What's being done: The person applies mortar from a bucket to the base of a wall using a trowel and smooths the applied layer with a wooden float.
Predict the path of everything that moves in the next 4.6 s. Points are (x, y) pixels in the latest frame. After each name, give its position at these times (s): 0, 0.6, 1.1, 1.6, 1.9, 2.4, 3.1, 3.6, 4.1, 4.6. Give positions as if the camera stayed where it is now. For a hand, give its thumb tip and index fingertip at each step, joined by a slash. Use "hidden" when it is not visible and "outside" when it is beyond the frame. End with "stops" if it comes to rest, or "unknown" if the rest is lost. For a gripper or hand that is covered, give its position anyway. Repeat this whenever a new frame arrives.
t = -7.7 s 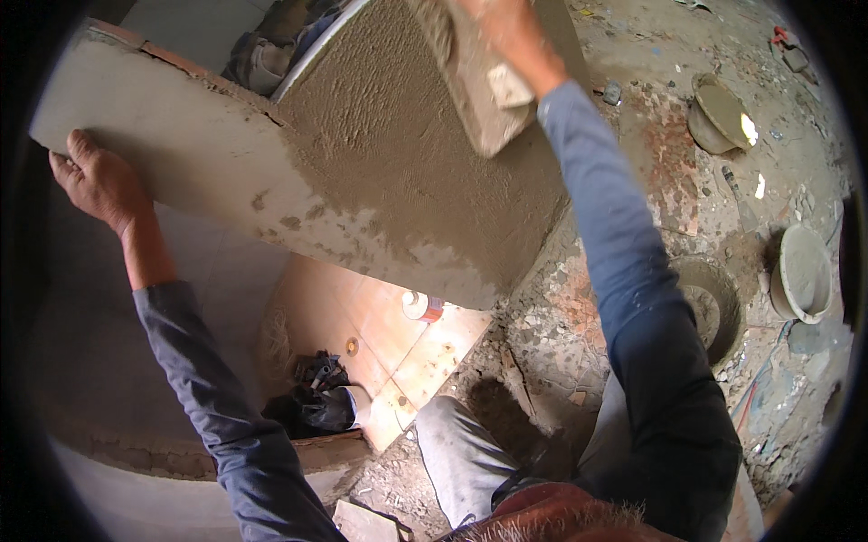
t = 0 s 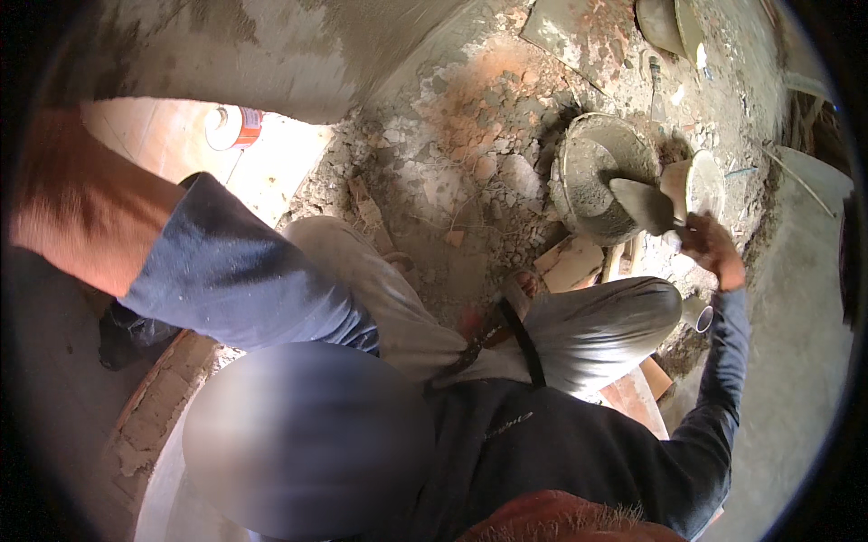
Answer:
pointed trowel with wooden handle: (651, 210) (513, 25) (465, 71) (411, 106) (451, 90) (483, 35) (458, 32) (458, 32) (459, 54) (431, 49)
right hand: (681, 243)/(682, 222) (531, 47)/(533, 43) (485, 104)/(485, 96) (395, 128)/(400, 123) (443, 112)/(432, 113) (447, 68)/(460, 63) (447, 58)/(436, 66) (438, 61)/(430, 64) (463, 92)/(445, 98) (417, 80)/(400, 92)

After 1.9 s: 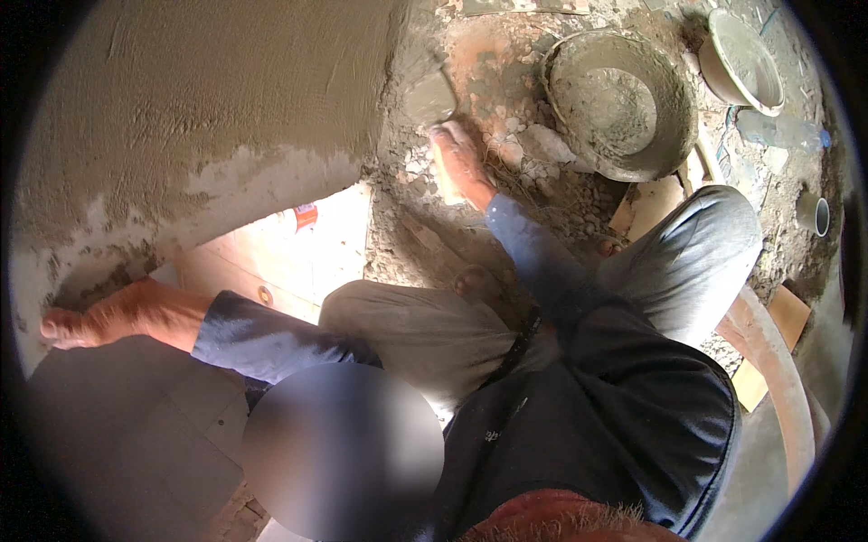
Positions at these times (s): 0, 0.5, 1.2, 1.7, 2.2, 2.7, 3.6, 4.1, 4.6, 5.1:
pointed trowel with wooden handle: (433, 104) (423, 43) (406, 53) (401, 56) (415, 73) (395, 82) (658, 53) (638, 126) (563, 49) (459, 13)
left hand: (51, 311)/(43, 305) (51, 323)/(50, 314) (52, 336)/(47, 312) (51, 330)/(47, 308) (55, 322)/(50, 308) (57, 314)/(61, 307) (56, 315)/(54, 312) (53, 316)/(54, 313) (62, 320)/(65, 304) (60, 342)/(54, 322)
right hand: (436, 128)/(433, 132) (414, 90)/(424, 78) (413, 80)/(411, 92) (401, 90)/(401, 94) (439, 101)/(432, 115) (400, 113)/(396, 130) (702, 76)/(699, 64) (680, 150)/(678, 133) (613, 85)/(604, 96) (445, 48)/(445, 46)

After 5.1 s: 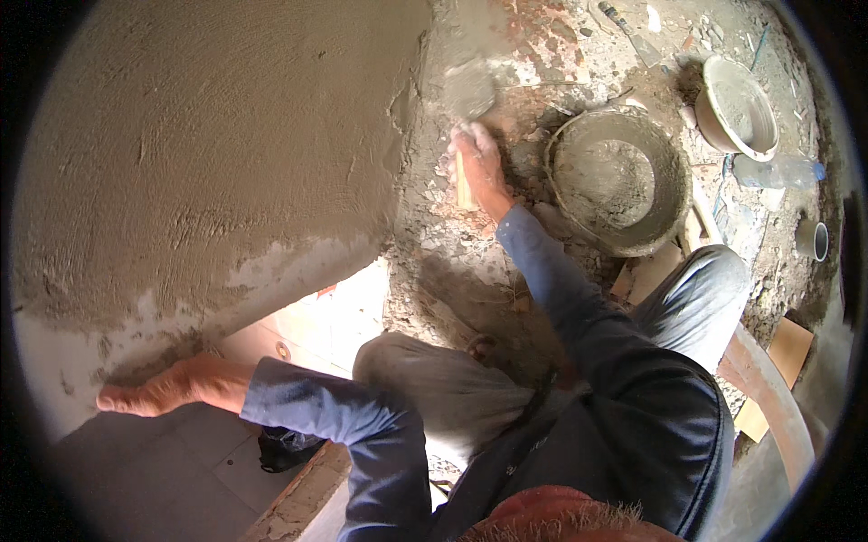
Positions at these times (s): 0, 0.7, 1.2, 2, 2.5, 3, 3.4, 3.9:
pointed trowel with wooden handle: (468, 95) (457, 45) (422, 61) (425, 100) (640, 130) (629, 198) (553, 129) (451, 174)
left hand: (103, 397)/(91, 373) (103, 408)/(90, 387) (100, 407)/(88, 393) (108, 405)/(96, 382) unknown
right hand: (456, 133)/(456, 128) (454, 64)/(443, 68) (432, 94)/(431, 93) (438, 146)/(434, 154) (707, 157)/(696, 128) (668, 213)/(670, 199) (607, 155)/(606, 170) (453, 240)/(452, 232)

